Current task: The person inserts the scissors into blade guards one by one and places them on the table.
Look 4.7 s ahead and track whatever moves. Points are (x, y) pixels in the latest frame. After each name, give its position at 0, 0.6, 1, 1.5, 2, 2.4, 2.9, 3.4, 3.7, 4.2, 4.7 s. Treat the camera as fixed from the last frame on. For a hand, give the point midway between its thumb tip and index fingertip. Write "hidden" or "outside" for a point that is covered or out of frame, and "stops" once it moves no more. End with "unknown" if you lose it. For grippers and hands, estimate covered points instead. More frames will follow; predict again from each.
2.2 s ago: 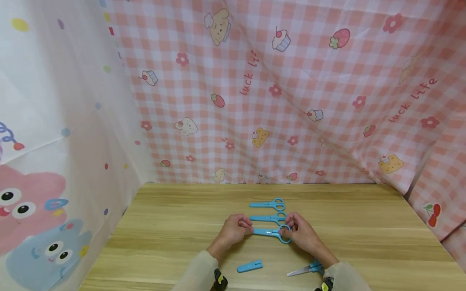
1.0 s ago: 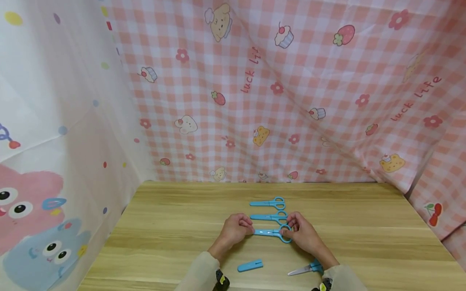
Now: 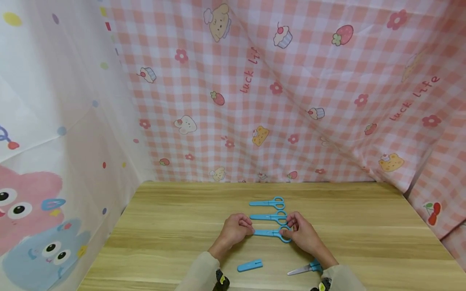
left hand: (251, 225) (251, 225) (250, 225) (250, 224) (249, 225) (247, 231) (247, 241) (248, 245) (248, 247) (251, 251) (250, 254)
right hand: (280, 223) (280, 222) (279, 222) (280, 221) (283, 219) (290, 219) (298, 227) (305, 231) (309, 234) (312, 242) (313, 248)

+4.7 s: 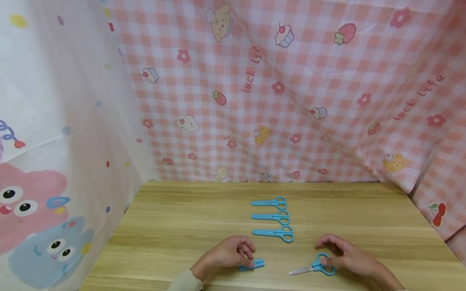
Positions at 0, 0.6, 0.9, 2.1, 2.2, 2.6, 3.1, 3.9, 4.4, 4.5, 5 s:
blue-handled scissors: (312, 268) (312, 267) (312, 267) (313, 267) (313, 266) (314, 266) (317, 265) (319, 263) stops

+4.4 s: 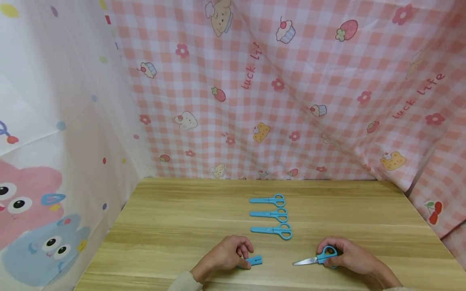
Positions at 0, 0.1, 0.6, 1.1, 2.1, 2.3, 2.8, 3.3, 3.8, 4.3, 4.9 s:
blue-handled scissors: (317, 259) (317, 259) (318, 258) (319, 253) (316, 242) (315, 241) (313, 240) (313, 238) (312, 235) (307, 232) (296, 228)
blue plastic blade guard: (250, 261) (250, 261) (250, 261) (250, 261) (249, 257) (248, 257) (248, 253) (247, 248) (246, 240) (243, 233) (243, 224)
left hand: (249, 255) (249, 255) (249, 255) (249, 256) (248, 252) (247, 252) (247, 248) (247, 244) (246, 237) (244, 229) (245, 220)
right hand: (316, 253) (316, 253) (316, 251) (317, 245) (313, 235) (313, 234) (311, 233) (312, 232) (310, 229) (305, 227) (294, 221)

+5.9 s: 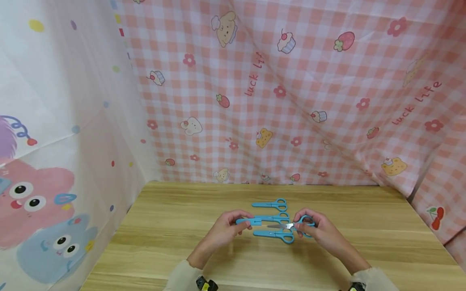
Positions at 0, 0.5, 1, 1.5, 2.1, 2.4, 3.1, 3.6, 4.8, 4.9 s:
blue-handled scissors: (293, 226) (291, 224) (290, 224) (289, 224) (289, 224) (288, 224) (286, 224) (285, 225) stops
blue plastic blade guard: (249, 221) (252, 222) (253, 222) (254, 223) (254, 223) (255, 224) (257, 223) (259, 225) stops
left hand: (251, 217) (252, 217) (253, 218) (255, 218) (255, 218) (256, 219) (258, 220) (260, 219) stops
right hand: (290, 220) (290, 218) (290, 218) (289, 218) (287, 218) (286, 218) (285, 217) (283, 217) stops

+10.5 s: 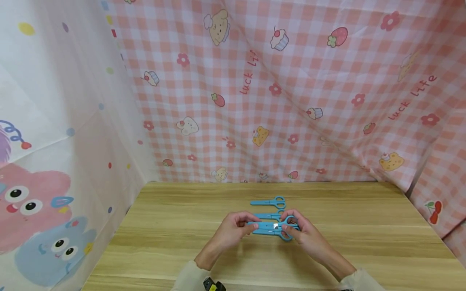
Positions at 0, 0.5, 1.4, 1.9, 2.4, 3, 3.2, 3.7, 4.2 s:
blue-handled scissors: (277, 226) (277, 226) (276, 228) (275, 229) (276, 231) (279, 234) (279, 235) (280, 237) (279, 241)
blue plastic blade guard: (261, 226) (260, 225) (262, 227) (261, 228) (263, 231) (265, 234) (265, 235) (266, 237) (265, 240)
left hand: (257, 221) (258, 221) (261, 222) (260, 222) (261, 225) (262, 229) (263, 230) (263, 231) (262, 234)
right hand: (277, 219) (277, 219) (276, 220) (275, 221) (277, 222) (278, 226) (279, 227) (280, 229) (280, 232)

